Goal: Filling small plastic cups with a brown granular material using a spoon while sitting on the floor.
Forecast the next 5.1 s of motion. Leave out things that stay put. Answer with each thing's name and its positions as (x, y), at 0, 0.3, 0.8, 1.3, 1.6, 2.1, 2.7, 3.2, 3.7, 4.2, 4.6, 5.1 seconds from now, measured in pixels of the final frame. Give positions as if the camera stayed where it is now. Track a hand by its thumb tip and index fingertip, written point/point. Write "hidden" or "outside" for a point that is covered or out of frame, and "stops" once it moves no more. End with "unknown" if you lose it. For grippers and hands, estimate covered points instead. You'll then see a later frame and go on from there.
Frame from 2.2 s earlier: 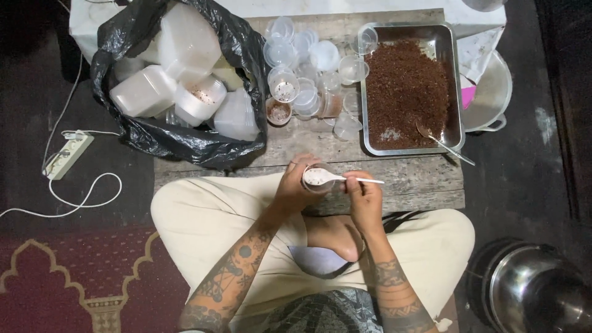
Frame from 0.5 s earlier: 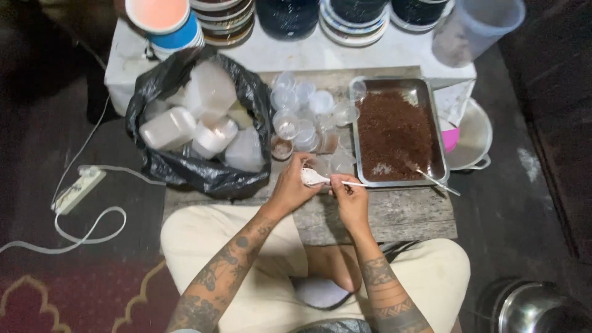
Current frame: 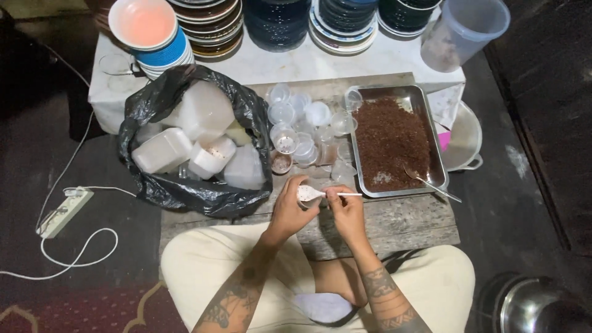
small clear plastic cup with hinged lid: (308, 194) (308, 194) (302, 197) (306, 209) (308, 209) (312, 212) (318, 217) (323, 196) (332, 197) (322, 202) stops
white plastic spoon: (324, 193) (327, 198) (364, 195) (395, 179) (400, 182) (357, 216) (336, 223) (349, 205) (354, 206) (339, 204) stops
left hand: (316, 202)/(308, 176) (315, 202)/(305, 176) (319, 206)/(298, 181) (323, 218)/(303, 194) (324, 219)/(304, 194) (328, 222)/(312, 196) (329, 224)/(317, 199) (334, 216)/(312, 178) (351, 218)/(328, 179) (342, 214)/(317, 184) (336, 212)/(311, 185) (341, 217)/(318, 189)
right hand: (330, 187)/(324, 190) (335, 193)/(329, 193) (377, 194)/(368, 193) (398, 181)/(396, 176) (407, 186)/(404, 180) (364, 214)/(357, 210) (341, 219)/(336, 220) (357, 201)/(351, 200) (362, 202)/(355, 200) (336, 216)/(361, 196) (322, 234)/(325, 234) (332, 211)/(333, 208)

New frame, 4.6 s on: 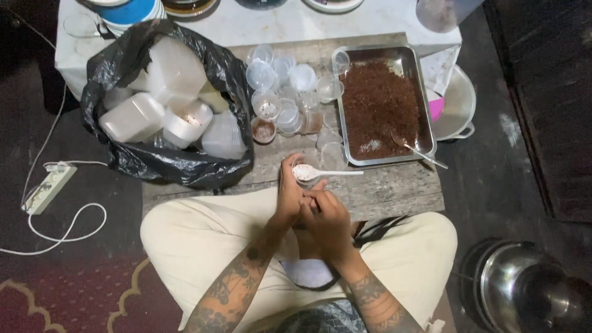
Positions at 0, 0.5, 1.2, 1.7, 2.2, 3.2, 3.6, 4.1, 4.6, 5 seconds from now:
small clear plastic cup with hinged lid: (305, 172) (307, 174) (306, 175) (291, 170) (290, 173) (299, 178) stops
white plastic spoon: (323, 173) (324, 177) (325, 180) (396, 158) (388, 154) (318, 185) stops
left hand: (320, 181)/(295, 152) (326, 186)/(303, 157) (321, 182)/(304, 157) (307, 183)/(288, 153) (307, 181)/(287, 159) (315, 189)/(294, 161) (314, 188)/(301, 164) (311, 188)/(296, 166) (313, 187)/(298, 164) (309, 188)/(300, 162)
right hand: (307, 203)/(309, 203) (316, 179)/(317, 176) (333, 179)/(332, 181) (408, 158)/(404, 158) (397, 158)/(394, 152) (321, 185)/(323, 182) (320, 181)/(321, 180) (316, 182)/(317, 182) (324, 182)/(325, 182) (320, 182)/(320, 182)

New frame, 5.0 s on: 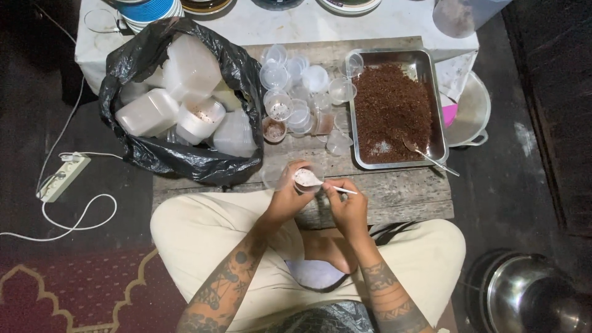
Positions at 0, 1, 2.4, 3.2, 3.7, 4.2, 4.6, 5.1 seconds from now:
small clear plastic cup with hinged lid: (305, 179) (300, 178) (302, 178) (299, 177) (294, 171) (301, 178) stops
white plastic spoon: (323, 184) (323, 183) (319, 185) (315, 186) (393, 163) (390, 158) (397, 159) (393, 153)
left hand: (316, 188)/(308, 162) (320, 192)/(299, 164) (315, 186)/(309, 161) (311, 186)/(302, 160) (311, 178)/(293, 155) (319, 189)/(302, 163) stops
right hand: (328, 183)/(327, 183) (326, 185)/(327, 185) (325, 184)/(322, 182) (321, 187)/(318, 186) (402, 164)/(398, 164) (396, 158)/(396, 154) (404, 162)/(404, 157) (398, 156)/(397, 151)

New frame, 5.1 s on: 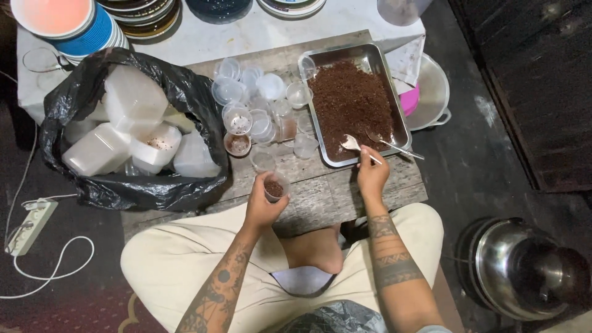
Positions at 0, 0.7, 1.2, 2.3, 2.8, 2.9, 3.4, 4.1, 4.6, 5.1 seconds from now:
small clear plastic cup with hinged lid: (274, 189) (280, 193) (280, 198) (265, 194) (261, 192) (264, 191) (270, 192) stops
white plastic spoon: (360, 149) (325, 195) (300, 204) (291, 197) (285, 192) (287, 192) (288, 196) (286, 197) (290, 194) (291, 197)
left hand: (290, 198)/(272, 174) (298, 202)/(279, 176) (290, 208)/(282, 179) (274, 208)/(264, 174) (273, 202)/(258, 172) (276, 201)/(262, 172) (282, 204)/(271, 175) stops
right hand: (364, 151)/(363, 146) (328, 198)/(328, 195) (308, 208)/(302, 207) (297, 197)/(292, 194) (293, 192)/(288, 191) (297, 192)/(291, 191) (294, 196)/(289, 192) (292, 196)/(286, 193) (294, 192)/(289, 189) (298, 193)/(292, 191)

